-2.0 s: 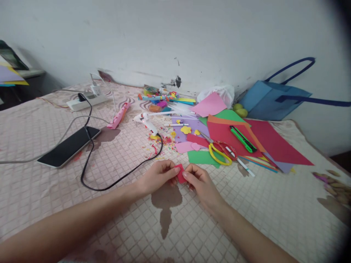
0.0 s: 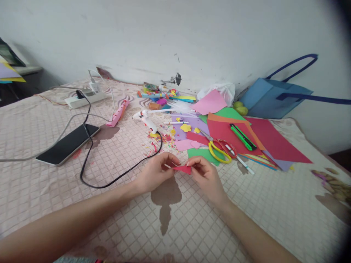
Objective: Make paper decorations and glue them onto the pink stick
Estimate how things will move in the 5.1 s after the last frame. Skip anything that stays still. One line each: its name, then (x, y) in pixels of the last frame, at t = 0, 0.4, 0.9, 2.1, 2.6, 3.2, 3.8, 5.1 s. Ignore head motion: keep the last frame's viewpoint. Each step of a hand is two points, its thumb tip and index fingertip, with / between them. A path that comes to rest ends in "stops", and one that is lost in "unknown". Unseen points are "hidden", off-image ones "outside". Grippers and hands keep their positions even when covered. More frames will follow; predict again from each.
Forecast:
small red paper piece: (182, 169) (180, 170) (177, 168) (176, 171) (176, 173) (177, 173) (179, 171) (180, 174)
left hand: (176, 172)/(179, 166) (181, 167)/(178, 161) (179, 163)/(175, 157) (179, 163)/(175, 160) (180, 166)/(176, 164) (181, 168)/(178, 165) (181, 169)/(179, 166) (176, 170)/(179, 174)
right hand: (190, 168)/(188, 167) (190, 168)/(188, 166) (184, 172)/(184, 168) (182, 173)/(179, 169) (184, 173)/(182, 174) (184, 172)/(180, 171) (187, 169)/(185, 169) (185, 171)/(183, 174)

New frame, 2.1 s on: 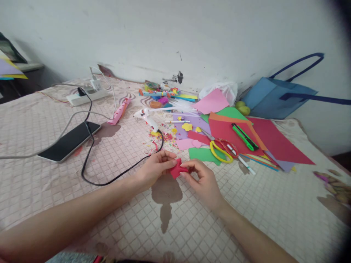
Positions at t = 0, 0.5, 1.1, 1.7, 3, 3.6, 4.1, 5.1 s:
left hand: (180, 162)/(176, 159) (181, 165)/(178, 163) (182, 166)/(179, 164) (182, 168)/(180, 165) (177, 169)/(180, 173) (181, 171)/(182, 173) (182, 170)/(179, 177) (183, 171)/(178, 178)
right hand: (183, 172)/(181, 168) (185, 172)/(183, 173) (185, 171)/(182, 170) (188, 168)/(186, 168) (186, 170)/(184, 173) (185, 171)/(184, 173) (183, 174)/(185, 178) (186, 167)/(187, 175)

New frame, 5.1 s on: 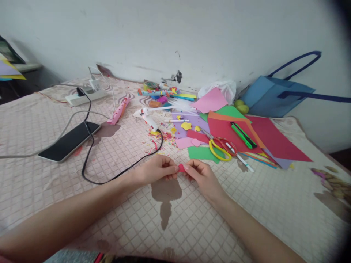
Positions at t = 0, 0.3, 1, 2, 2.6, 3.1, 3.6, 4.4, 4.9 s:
left hand: (182, 169)/(177, 176) (182, 168)/(177, 175) (183, 172)/(176, 175) (181, 166)/(178, 171) (182, 165)/(178, 168) stops
right hand: (185, 165)/(186, 173) (184, 167)/(187, 174) (183, 169)/(185, 175) (183, 166)/(185, 171) (183, 166)/(184, 168) stops

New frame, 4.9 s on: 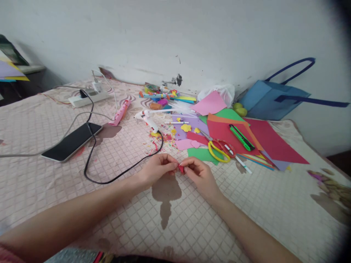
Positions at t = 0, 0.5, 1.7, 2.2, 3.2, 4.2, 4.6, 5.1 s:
left hand: (181, 165)/(178, 167) (180, 167)/(178, 169) (182, 169)/(179, 171) (182, 167)/(179, 171) (184, 175)/(178, 179) (183, 168)/(178, 175) (183, 168)/(178, 174) (183, 164)/(179, 172)
right hand: (185, 168)/(183, 167) (182, 167)/(184, 171) (182, 168)/(185, 173) (183, 167)/(184, 173) (184, 165)/(184, 175) (183, 167)/(184, 177) (182, 171)/(184, 176) (186, 170)/(182, 170)

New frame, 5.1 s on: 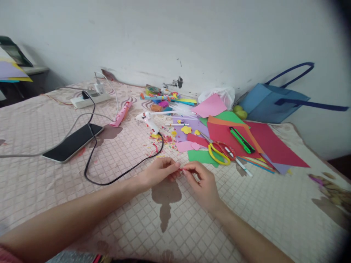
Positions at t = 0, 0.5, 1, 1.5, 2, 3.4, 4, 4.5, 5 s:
small red paper piece: (181, 170) (183, 170) (182, 170) (182, 162) (181, 152) (180, 137) (186, 134) stops
scissors with yellow and red handles: (216, 148) (216, 148) (216, 148) (215, 147) (232, 135) (197, 158) (195, 159) stops
left hand: (184, 166)/(179, 174) (180, 170)/(179, 175) (183, 168)/(178, 173) (184, 161)/(179, 164) (183, 149)/(179, 155) (180, 135)/(178, 140) (185, 134)/(184, 138) stops
right hand: (186, 172)/(183, 172) (183, 172)/(184, 173) (186, 167)/(186, 174) (215, 150)/(219, 147) (226, 144)/(228, 142) (192, 165)/(186, 166) (188, 166)/(187, 172) stops

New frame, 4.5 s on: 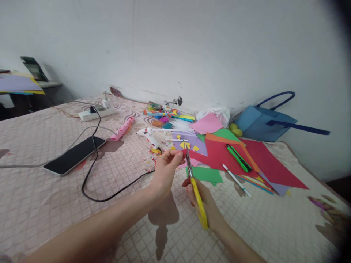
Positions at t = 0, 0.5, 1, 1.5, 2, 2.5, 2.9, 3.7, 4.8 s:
small red paper piece: (184, 153) (184, 153) (183, 154) (183, 154) (182, 154) (180, 154) (179, 153) (178, 156) (189, 178)
scissors with yellow and red handles: (192, 178) (191, 177) (191, 177) (192, 178) (191, 178) (191, 179) (190, 180) (195, 176) (208, 169)
left hand: (182, 153)/(183, 156) (182, 153)/(182, 157) (182, 153)/(182, 156) (181, 153)/(181, 156) (180, 152)/(180, 155) (179, 151)/(178, 154) (177, 150)/(177, 153) (178, 152)/(176, 156) (191, 176)/(188, 177)
right hand: (185, 183)/(188, 190) (186, 184)/(187, 191) (184, 185)/(189, 193) (185, 186)/(190, 194) (184, 187)/(190, 194) (183, 188)/(189, 195) (183, 190)/(190, 198) (191, 184)/(195, 193) (194, 179)/(195, 179)

